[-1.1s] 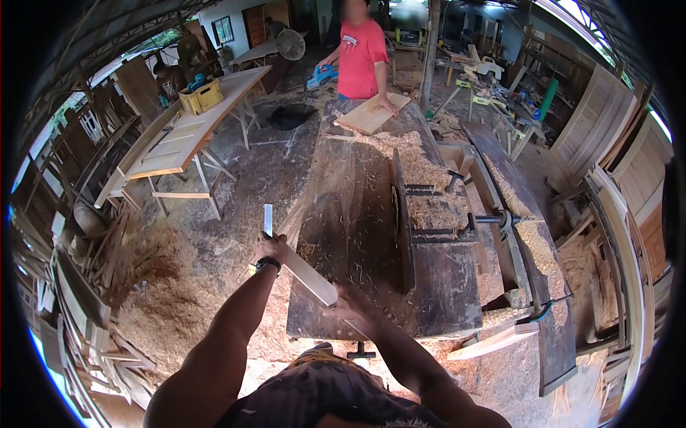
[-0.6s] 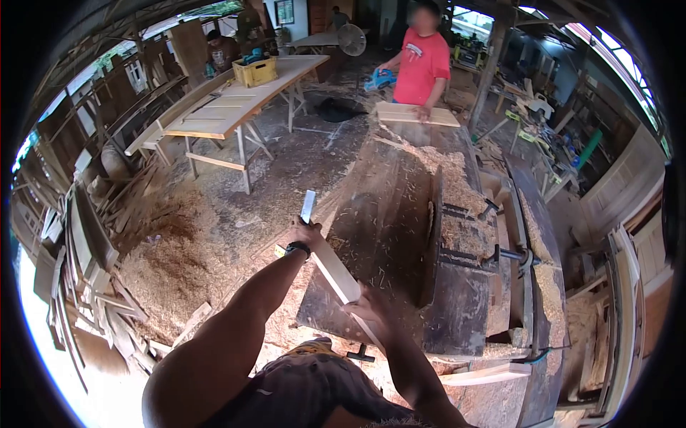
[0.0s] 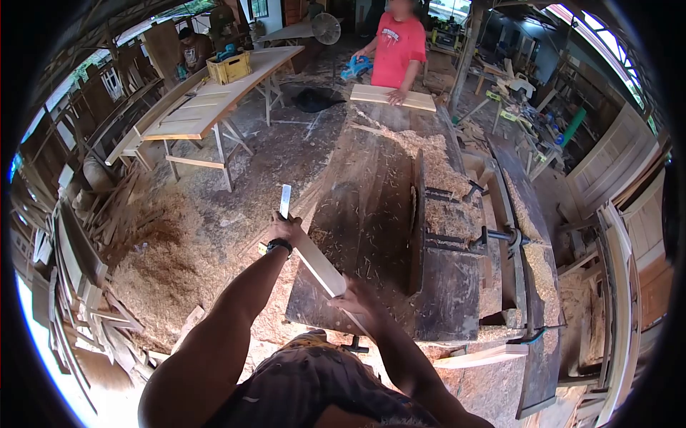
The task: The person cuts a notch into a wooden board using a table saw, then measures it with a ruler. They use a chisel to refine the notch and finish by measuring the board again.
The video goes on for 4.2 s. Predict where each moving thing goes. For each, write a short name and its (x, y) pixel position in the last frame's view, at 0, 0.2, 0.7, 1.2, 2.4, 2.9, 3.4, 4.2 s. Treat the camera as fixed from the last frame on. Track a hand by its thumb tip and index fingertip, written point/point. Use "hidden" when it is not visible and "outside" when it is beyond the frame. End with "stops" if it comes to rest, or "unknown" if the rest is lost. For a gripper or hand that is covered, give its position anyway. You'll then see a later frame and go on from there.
metal try square with yellow label: (285, 204) (285, 204) (285, 204) (284, 204) (284, 204) (284, 204) (279, 216) (108, 299)
left hand: (297, 220)/(284, 219) (298, 220)/(285, 218) (298, 220)/(284, 218) (299, 220)/(285, 218) (298, 220)/(284, 218) (296, 220)/(283, 218) (282, 225)/(278, 222) (123, 304)/(121, 313)

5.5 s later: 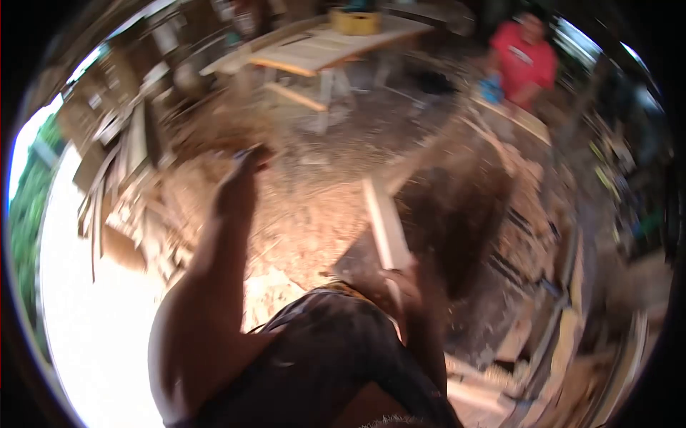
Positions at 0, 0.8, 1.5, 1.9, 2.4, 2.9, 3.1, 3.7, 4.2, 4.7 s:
metal try square with yellow label: (249, 154) (327, 158) (394, 165) (389, 158) stops
left hand: (274, 147)/(274, 153) (160, 136)/(164, 137) (386, 176)/(374, 170) (382, 167)/(376, 163) stops
right hand: (386, 283)/(389, 264) (383, 276)/(404, 250) (391, 272)/(409, 237) (385, 271)/(396, 243) (387, 269)/(396, 248) (372, 272)/(385, 253) (373, 270)/(388, 251) stops

